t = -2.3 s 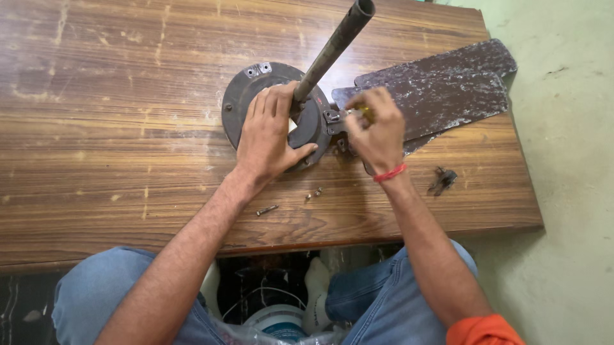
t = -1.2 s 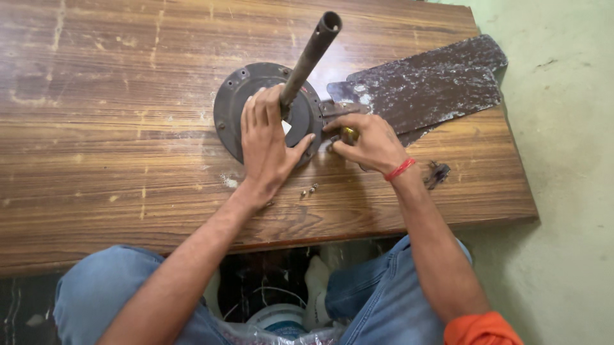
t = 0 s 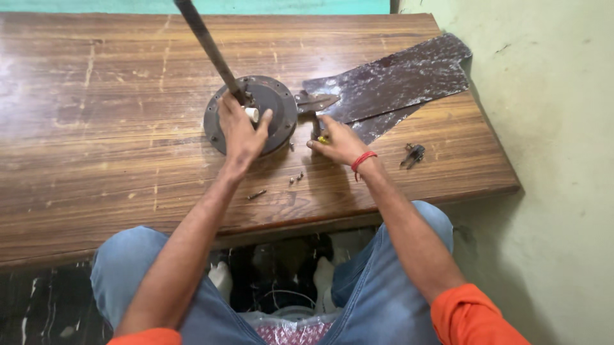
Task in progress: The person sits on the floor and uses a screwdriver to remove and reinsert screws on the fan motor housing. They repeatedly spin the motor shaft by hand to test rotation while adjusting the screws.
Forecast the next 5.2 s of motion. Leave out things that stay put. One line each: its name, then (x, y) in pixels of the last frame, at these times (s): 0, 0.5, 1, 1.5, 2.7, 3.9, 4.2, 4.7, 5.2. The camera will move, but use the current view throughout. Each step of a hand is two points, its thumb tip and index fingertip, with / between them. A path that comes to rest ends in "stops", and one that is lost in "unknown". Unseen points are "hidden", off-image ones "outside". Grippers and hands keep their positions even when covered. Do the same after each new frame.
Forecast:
yellow screwdriver: (322, 140) (310, 148) (296, 156) hidden (300, 179) stops
left hand: (270, 113)/(236, 88) (244, 94)/(234, 83) (207, 32)/outside (223, 36)/(225, 21) (240, 35)/(239, 30) (240, 33)/(243, 41) (239, 32)/(243, 39) (239, 34)/(247, 39) (263, 39)/(259, 36)
right hand: (311, 145)/(322, 117) (314, 167)/(299, 145) (298, 161)/(293, 141) (293, 166)/(285, 157) (299, 168)/(295, 162) (286, 167)/(287, 156) (292, 167)/(290, 162) (295, 173)/(287, 167) (302, 163)/(295, 155)

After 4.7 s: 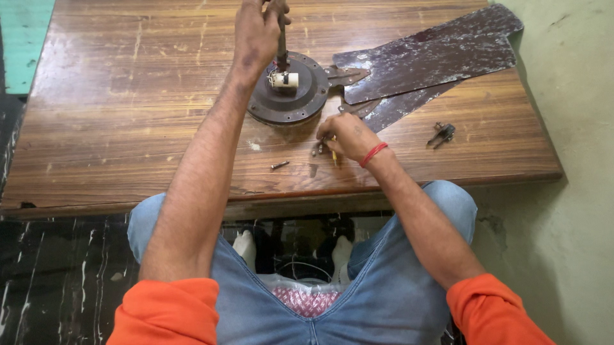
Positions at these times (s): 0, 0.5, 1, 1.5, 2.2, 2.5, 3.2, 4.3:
left hand: (277, 1)/(284, 6) (299, 5)/(296, 2) (262, 7)/outside (290, 21)/(284, 26) (277, 28)/(269, 7) (291, 38)/(274, 29) (287, 51)/(283, 34) (288, 47)/(273, 32)
right hand: (324, 142)/(317, 137) (332, 132)/(325, 124) (341, 119)/(350, 99) (334, 129)/(347, 99) (336, 129)/(347, 103) stops

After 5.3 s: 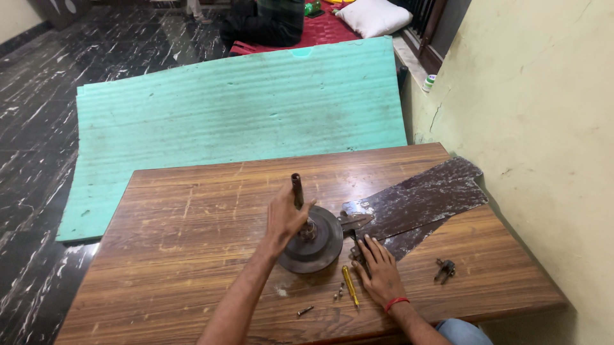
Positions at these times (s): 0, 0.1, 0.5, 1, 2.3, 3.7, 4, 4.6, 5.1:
left hand: (312, 203)/(297, 199) (310, 203)/(303, 197) (304, 203)/(301, 194) (315, 197)/(311, 193) (313, 202)/(301, 191) (313, 199)/(311, 183) (309, 201)/(305, 191) (300, 200)/(301, 185) (304, 197)/(301, 179)

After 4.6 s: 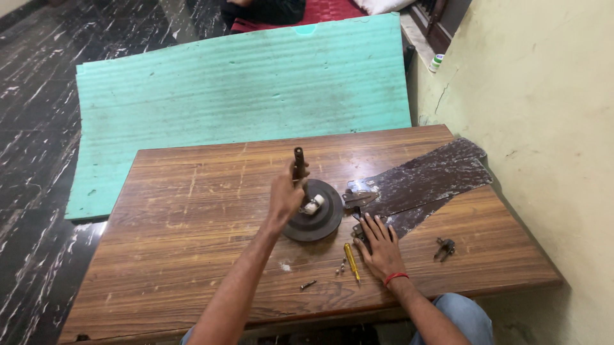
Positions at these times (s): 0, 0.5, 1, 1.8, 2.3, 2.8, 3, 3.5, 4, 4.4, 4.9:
left hand: (305, 180)/(305, 165) (309, 177)/(305, 159) (317, 183)/(308, 174) (307, 179)/(308, 168) (323, 175)/(315, 162) (318, 181)/(312, 178) (324, 182)/(308, 179) (314, 182)/(311, 170) (309, 176)/(310, 171) (304, 183)/(298, 173) (305, 179)/(306, 164)

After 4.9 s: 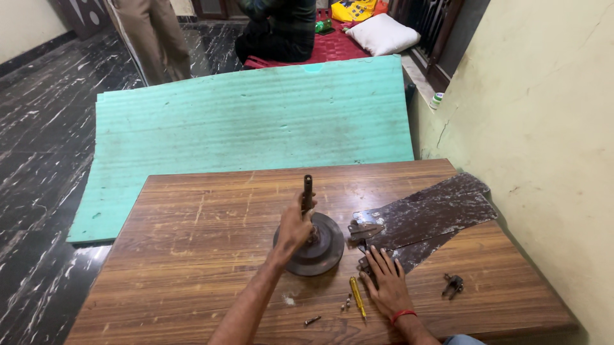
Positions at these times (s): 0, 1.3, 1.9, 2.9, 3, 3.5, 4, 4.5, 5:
left hand: (312, 210)/(313, 195) (321, 219)/(320, 214) (322, 219)/(309, 210) (325, 213)/(317, 214) (324, 212)/(324, 210) (323, 218)/(311, 211) (316, 220)/(316, 208) (321, 216)/(315, 219) (318, 222)/(313, 211)

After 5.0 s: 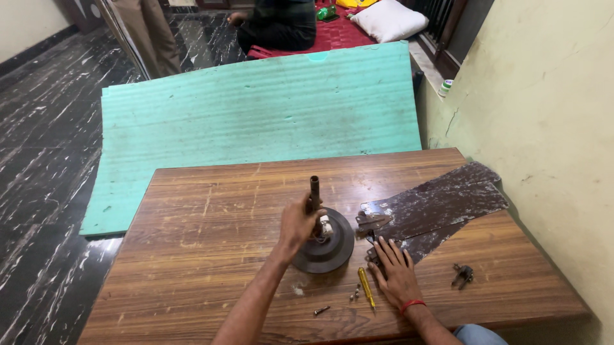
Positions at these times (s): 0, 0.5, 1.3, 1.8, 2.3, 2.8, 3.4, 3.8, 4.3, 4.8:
left hand: (325, 212)/(320, 200) (323, 207)/(325, 197) (317, 208)/(323, 192) (326, 204)/(315, 205) (322, 207)/(319, 195) (330, 209)/(331, 195) (329, 208)/(316, 190) (340, 202)/(338, 202) (327, 209)/(319, 204) (330, 204)/(330, 198)

